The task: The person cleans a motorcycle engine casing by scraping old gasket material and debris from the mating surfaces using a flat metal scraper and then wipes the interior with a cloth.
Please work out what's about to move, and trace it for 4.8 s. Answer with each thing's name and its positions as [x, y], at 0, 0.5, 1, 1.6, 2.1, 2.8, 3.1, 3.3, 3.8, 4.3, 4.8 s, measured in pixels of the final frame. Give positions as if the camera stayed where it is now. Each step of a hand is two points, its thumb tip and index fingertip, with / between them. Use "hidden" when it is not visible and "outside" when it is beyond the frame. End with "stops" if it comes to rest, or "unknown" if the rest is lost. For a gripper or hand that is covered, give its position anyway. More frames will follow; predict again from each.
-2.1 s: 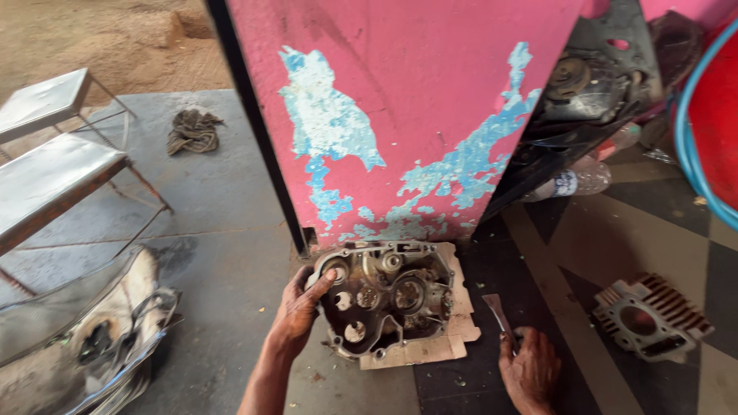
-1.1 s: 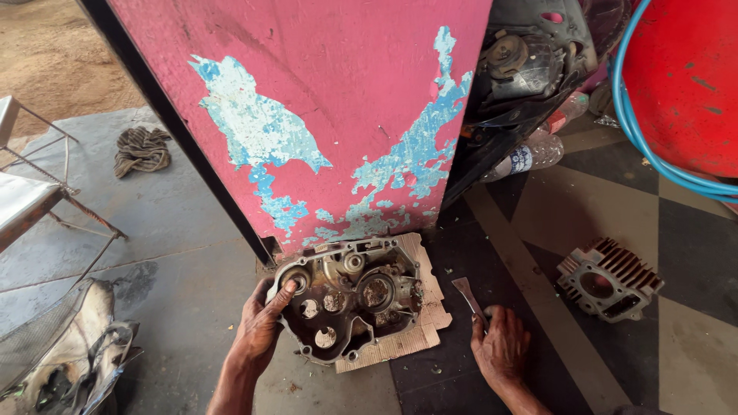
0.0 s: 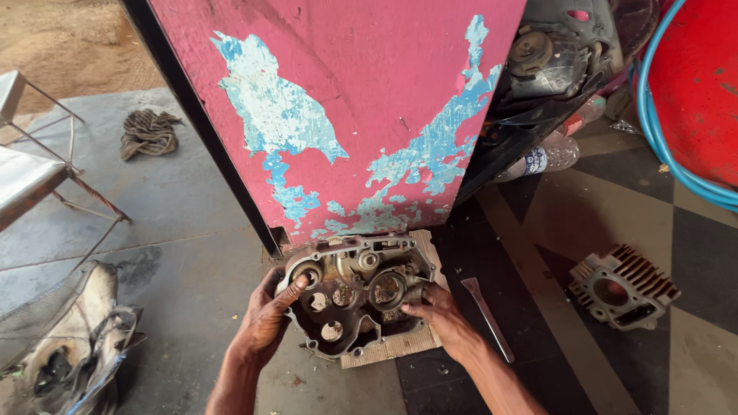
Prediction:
metal engine crankcase half: [356, 292] [364, 246] [365, 286] [360, 290] [364, 290] [367, 287] [366, 285] [368, 284] [372, 286] [377, 291] [378, 290]
flat metal scraper: [488, 319] [488, 319] [488, 319] [488, 319] [488, 319] [495, 314] [501, 315] [496, 298] [441, 286] [432, 283] [406, 282]
left hand: [302, 280]/[303, 270] [323, 290]/[327, 281] [327, 337]/[315, 281] [344, 301]/[312, 270] [341, 293]/[315, 273] [346, 285]/[318, 266] [348, 283]/[319, 262] [347, 281]/[318, 262] [350, 284]/[320, 260] [350, 301]/[330, 268] [353, 298]/[332, 264]
right hand: [402, 309]/[407, 290] [402, 215]/[408, 198] [384, 254]/[368, 234] [445, 252]/[443, 239] [419, 314]/[421, 300] [492, 332]/[507, 326] [513, 314]/[500, 309] [513, 311]/[506, 280] [474, 304]/[456, 272] [473, 295]/[447, 262] [455, 291]/[425, 262]

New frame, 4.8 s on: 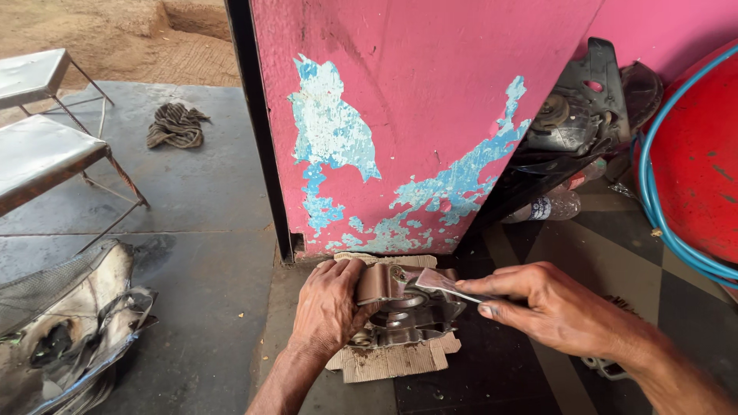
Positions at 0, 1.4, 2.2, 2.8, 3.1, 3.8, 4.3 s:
metal engine crankcase half: [400, 304] [401, 296] [413, 299] [408, 294] [403, 296] [403, 302] [397, 287]
flat metal scraper: [462, 293] [440, 296] [487, 311] [465, 300] [463, 295] [445, 259] [433, 277]
left hand: [375, 309]/[361, 274] [377, 300]/[362, 274] [391, 304]/[388, 278] [389, 296]/[371, 267] [385, 293]/[367, 265] [382, 283]/[361, 234] [436, 315]/[401, 291]
right hand: [481, 313]/[453, 284] [450, 303]/[436, 277] [506, 340]/[493, 304] [479, 327]/[466, 295] [476, 321]/[460, 289] [426, 292]/[430, 263] [442, 305]/[434, 275]

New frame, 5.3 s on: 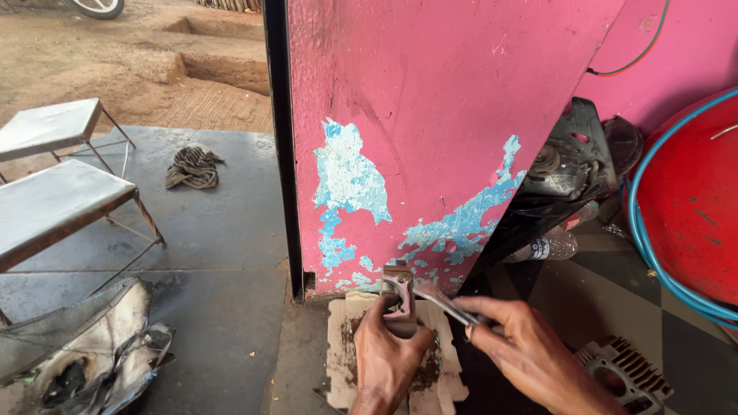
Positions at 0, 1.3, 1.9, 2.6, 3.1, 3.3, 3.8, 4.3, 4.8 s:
flat metal scraper: [455, 310] [414, 297] [462, 298] [451, 288] [448, 302] [439, 285] [446, 290] [437, 298] [431, 295]
left hand: [424, 332]/[402, 302] [415, 328]/[383, 299] [426, 340]/[388, 294] [427, 340]/[403, 315] [431, 342]/[403, 313] [432, 345]/[401, 313] [431, 344]/[401, 315] [431, 342]/[394, 306] [425, 340]/[388, 304]
right hand: [467, 332]/[451, 310] [416, 301]/[411, 289] [470, 315]/[463, 298] [475, 305]/[470, 292] [452, 314]/[443, 293] [452, 296]/[445, 279] [463, 301]/[454, 285] [444, 299]/[444, 281] [440, 303]/[433, 286]

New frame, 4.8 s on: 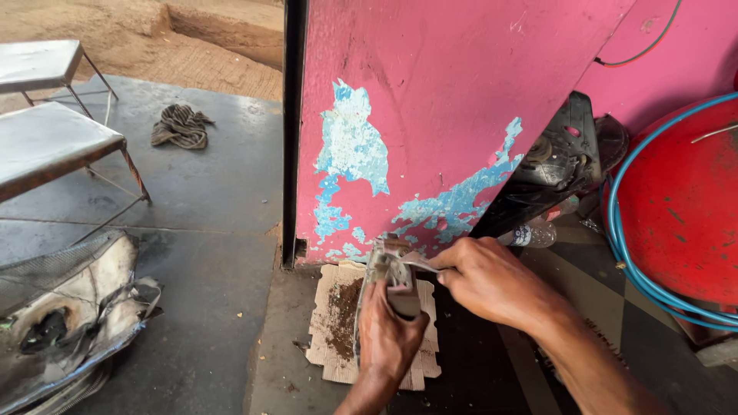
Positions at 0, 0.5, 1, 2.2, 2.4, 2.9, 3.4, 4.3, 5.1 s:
flat metal scraper: [435, 270] [450, 258] [433, 265] [430, 257] [448, 259] [451, 285] [441, 273] [420, 268] [454, 286]
left hand: [420, 315]/[387, 278] [424, 315]/[399, 287] [428, 319]/[399, 288] [429, 318]/[398, 285] [422, 314]/[391, 281] [426, 314]/[401, 287] [428, 316]/[403, 289] [415, 306]/[383, 267] [426, 318]/[398, 281]
right hand: [444, 277]/[436, 262] [460, 274]/[451, 259] [443, 273]/[439, 264] [437, 271]/[432, 256] [457, 272]/[449, 253] [455, 296]/[451, 276] [447, 284]/[444, 273] [427, 278]/[419, 265] [462, 300]/[458, 282]

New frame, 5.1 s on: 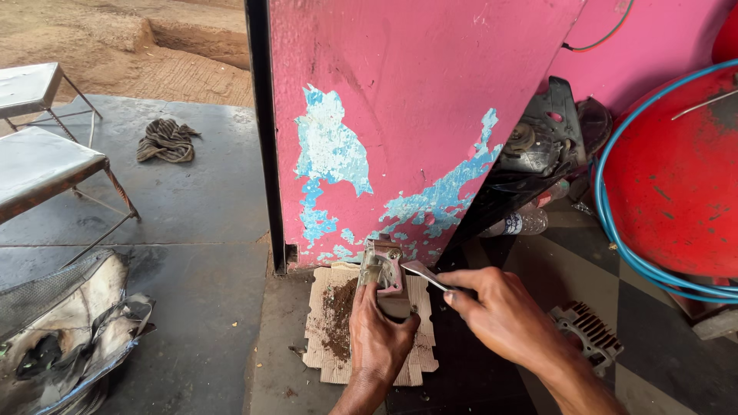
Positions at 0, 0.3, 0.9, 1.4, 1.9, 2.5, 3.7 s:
flat metal scraper: [437, 282] [429, 278] [421, 268] [431, 267] [444, 260] [437, 284] [452, 289]
left hand: [412, 316]/[383, 281] [412, 315]/[386, 287] [409, 310]/[387, 288] [411, 313]/[385, 284] [411, 323]/[384, 291] [415, 323]/[388, 293] [416, 328]/[389, 298]
right hand: [445, 296]/[441, 278] [437, 289]/[428, 275] [435, 277]/[423, 268] [444, 275]/[430, 261] [456, 278]/[446, 261] [443, 292]/[433, 273] [461, 304]/[458, 288]

